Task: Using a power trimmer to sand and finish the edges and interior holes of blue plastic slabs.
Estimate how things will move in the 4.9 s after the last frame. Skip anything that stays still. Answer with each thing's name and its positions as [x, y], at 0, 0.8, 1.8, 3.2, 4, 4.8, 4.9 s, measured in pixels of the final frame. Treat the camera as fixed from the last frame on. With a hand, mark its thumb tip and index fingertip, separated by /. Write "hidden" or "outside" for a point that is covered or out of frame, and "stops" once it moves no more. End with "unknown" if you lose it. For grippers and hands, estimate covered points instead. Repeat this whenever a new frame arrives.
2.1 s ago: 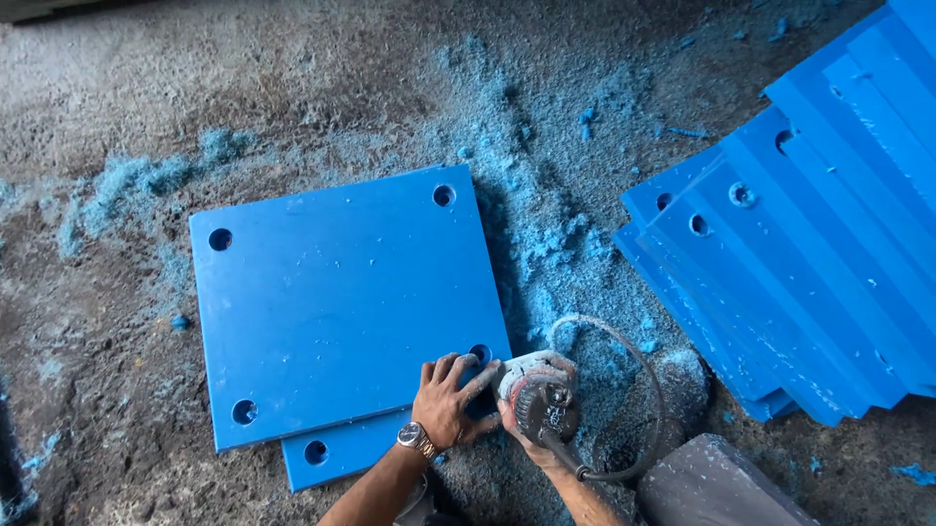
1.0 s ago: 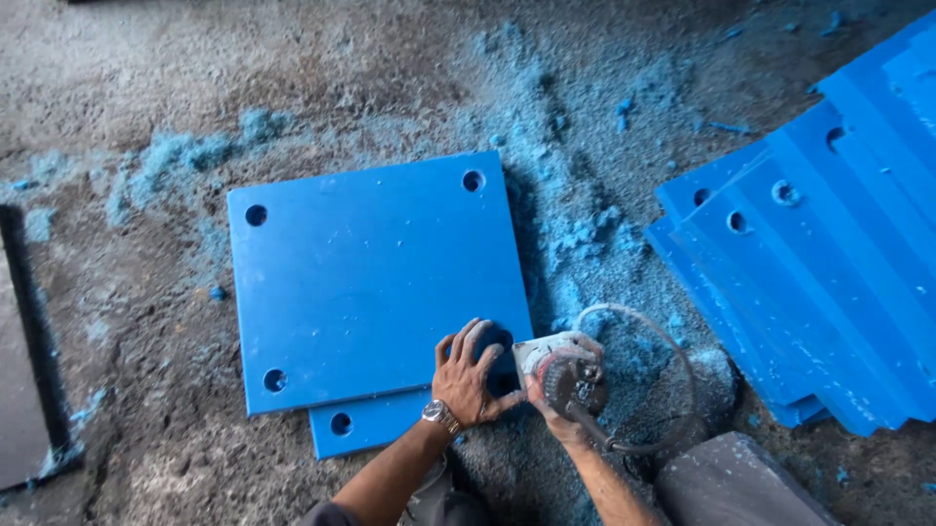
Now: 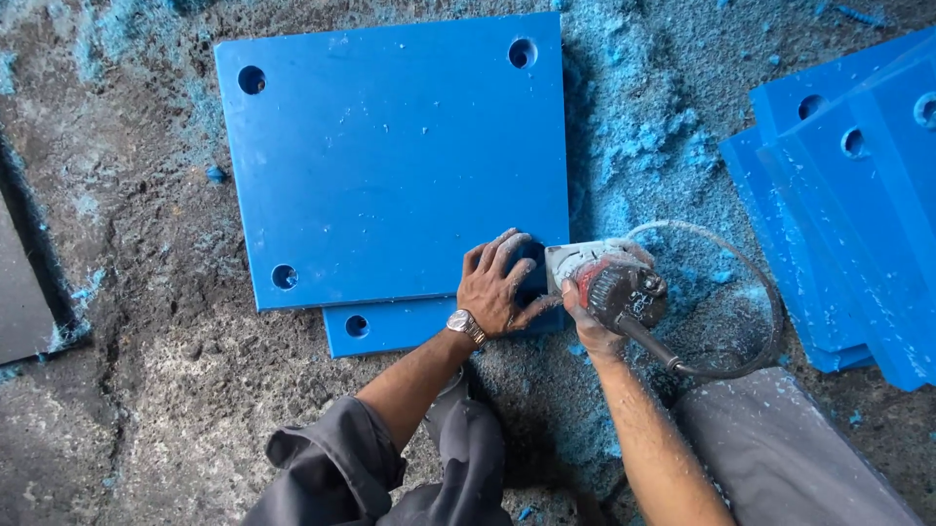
red and black power trimmer: [605, 286] [609, 268] [611, 247] [611, 219] [609, 198] [609, 181] [609, 178]
left hand: [551, 304]/[532, 260] [548, 290]/[531, 261] [548, 282]/[530, 260] stops
right hand: [565, 292]/[605, 262] [567, 274]/[616, 240] [566, 254]/[595, 229] [567, 224]/[596, 201] [562, 206]/[587, 185] [564, 187]/[614, 158] [563, 185]/[604, 159]

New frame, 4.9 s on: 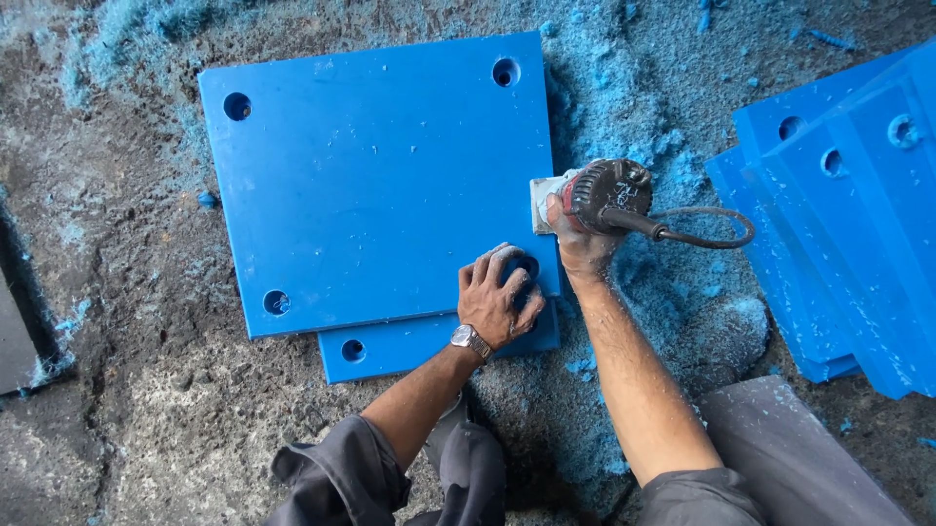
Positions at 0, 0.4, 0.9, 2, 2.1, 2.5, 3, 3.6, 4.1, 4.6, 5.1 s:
red and black power trimmer: [597, 197] [594, 191] [594, 182] [594, 158] [593, 156] [593, 144] [592, 128] [590, 115] [592, 132] [599, 256] [591, 270]
blue plastic slab with four corner holes: [386, 187] [386, 187] [386, 187] [386, 187] [386, 187] [386, 187] [386, 187] [386, 187] [380, 195] [397, 264] [396, 271]
left hand: [541, 299]/[526, 274] [543, 300]/[526, 276] [544, 299]/[529, 277] [545, 301]/[528, 276] [546, 300]/[529, 277] [546, 301]/[529, 276] [551, 304]/[529, 275] [552, 304]/[529, 272] [556, 308]/[537, 277] [533, 375]/[534, 350] [476, 221]/[449, 129]
right hand: [553, 205]/[592, 179] [551, 197]/[580, 174] [550, 187]/[584, 161] [550, 166]/[578, 145] [552, 163]/[582, 140] [549, 152]/[583, 127] [545, 140]/[578, 115] [543, 126]/[576, 99] [546, 144]/[576, 117] [557, 270]/[586, 240] [547, 286]/[573, 252]

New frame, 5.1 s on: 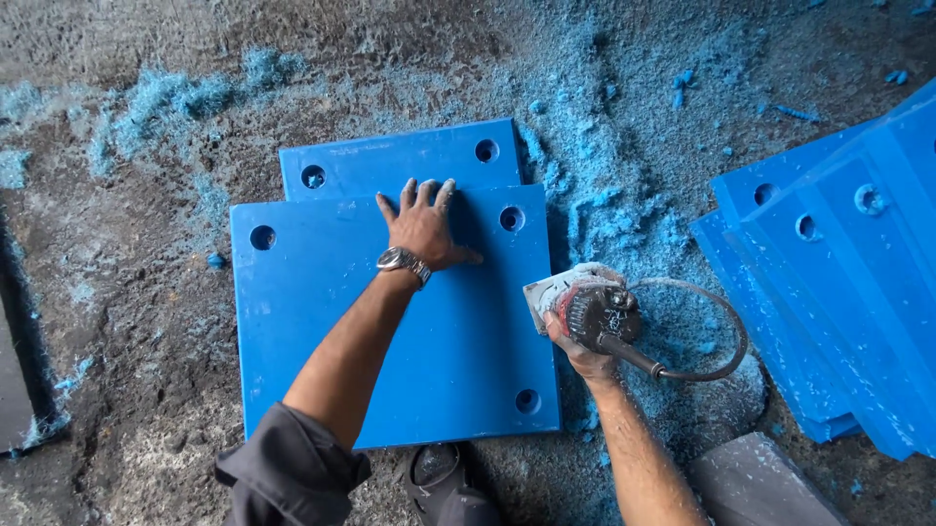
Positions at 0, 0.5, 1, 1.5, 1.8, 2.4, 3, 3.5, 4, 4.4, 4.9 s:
red and black power trimmer: [588, 310] [586, 289] [587, 280] [590, 272] [589, 269] [589, 255] [590, 244] [590, 236] [591, 225] [592, 215] [594, 204]
left hand: [477, 263]/[451, 179] [484, 262]/[476, 182] stops
right hand: [546, 325]/[569, 292] [545, 302]/[566, 277] [547, 292]/[581, 258] [548, 283]/[574, 257] [546, 278]/[572, 251] [550, 268]/[580, 239] [548, 255]/[578, 227] [548, 246]/[578, 220] [549, 236]/[579, 208] [550, 224]/[577, 200] [550, 215]/[588, 187]

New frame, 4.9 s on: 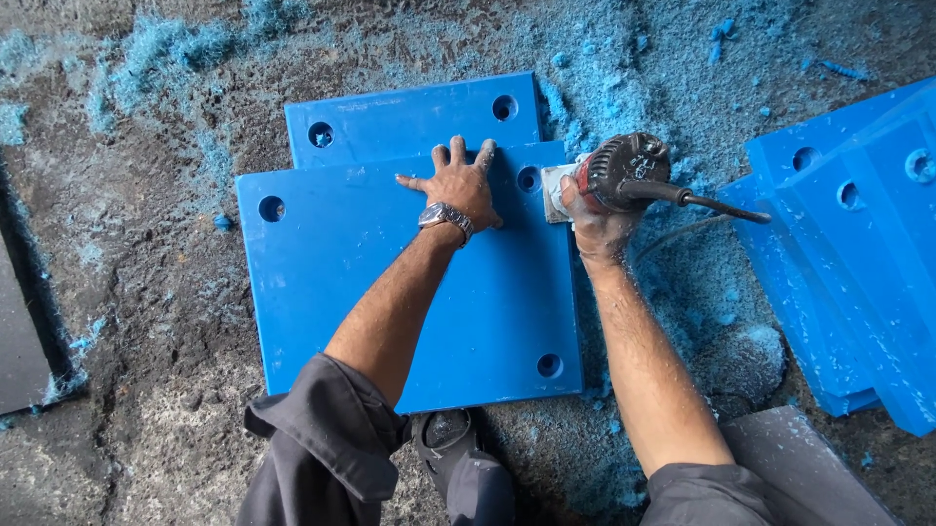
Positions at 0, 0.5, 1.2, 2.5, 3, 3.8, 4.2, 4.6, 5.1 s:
red and black power trimmer: [613, 177] [613, 166] [615, 147] [615, 114] [613, 105] [613, 97] [612, 93] [607, 95] [710, 256]
left hand: [498, 225]/[489, 145] [499, 225]/[490, 143] [499, 223]/[490, 141] [502, 216]/[492, 137] [505, 216]/[493, 137] [503, 217]/[492, 137] [504, 215]/[492, 137] [504, 225]/[488, 144] [582, 264]/[527, 182]
right hand: [565, 188]/[607, 158] [568, 175]/[618, 145] [566, 161]/[608, 133] [568, 132]/[604, 105] [568, 122]/[602, 96] [565, 112]/[596, 88] [564, 109]/[597, 84] [563, 111]/[598, 82] [664, 253]/[728, 224]

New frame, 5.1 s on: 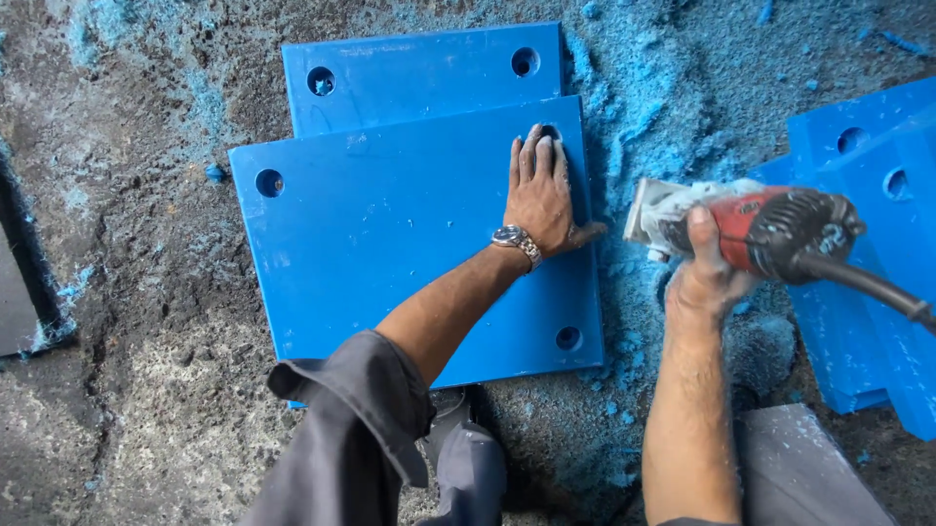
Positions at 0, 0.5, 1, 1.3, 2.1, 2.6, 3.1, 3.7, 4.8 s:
red and black power trimmer: [743, 229] [831, 322] [685, 339] [610, 343] [575, 354] [574, 350] [584, 343] [582, 346] [578, 334]
blue plastic slab with four corner holes: [420, 245] [460, 224] [423, 177] [411, 192] [390, 227] stops
left hand: [603, 230]/[552, 139] [632, 266]/[644, 199] [522, 337]/[564, 269] [499, 333]/[518, 293] [516, 365]/[527, 300] [520, 358]/[528, 295] [522, 359]/[531, 294] [526, 360]/[532, 296] [522, 341]/[511, 301]
right hand: [695, 223]/[767, 197] [779, 304]/[868, 286] [642, 334]/[709, 304] [568, 351]/[599, 323] [524, 357]/[562, 320] [529, 352]/[576, 308] [540, 348]/[567, 312] [532, 350]/[586, 302] [532, 337]/[588, 293]

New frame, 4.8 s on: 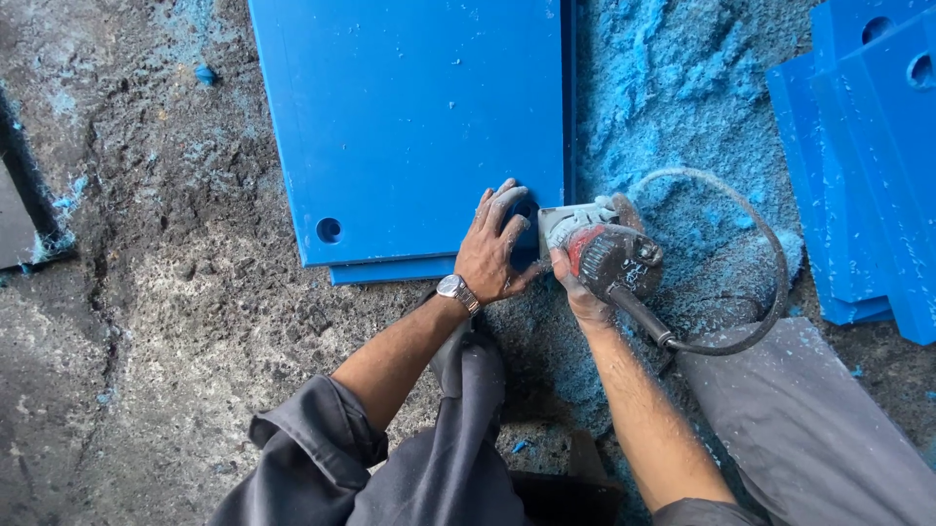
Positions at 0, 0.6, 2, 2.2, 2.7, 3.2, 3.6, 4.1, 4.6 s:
red and black power trimmer: [600, 251] [604, 239] [603, 217] [604, 211] [603, 199] [604, 188] [604, 177] [603, 164] [602, 152]
right hand: [551, 257]/[611, 208] [549, 241]/[613, 194] [552, 220]/[598, 184] [550, 215]/[610, 173] [551, 205]/[609, 160] [549, 195]/[608, 147] [551, 186]/[610, 140] [547, 173]/[624, 125] [548, 164]/[601, 120]

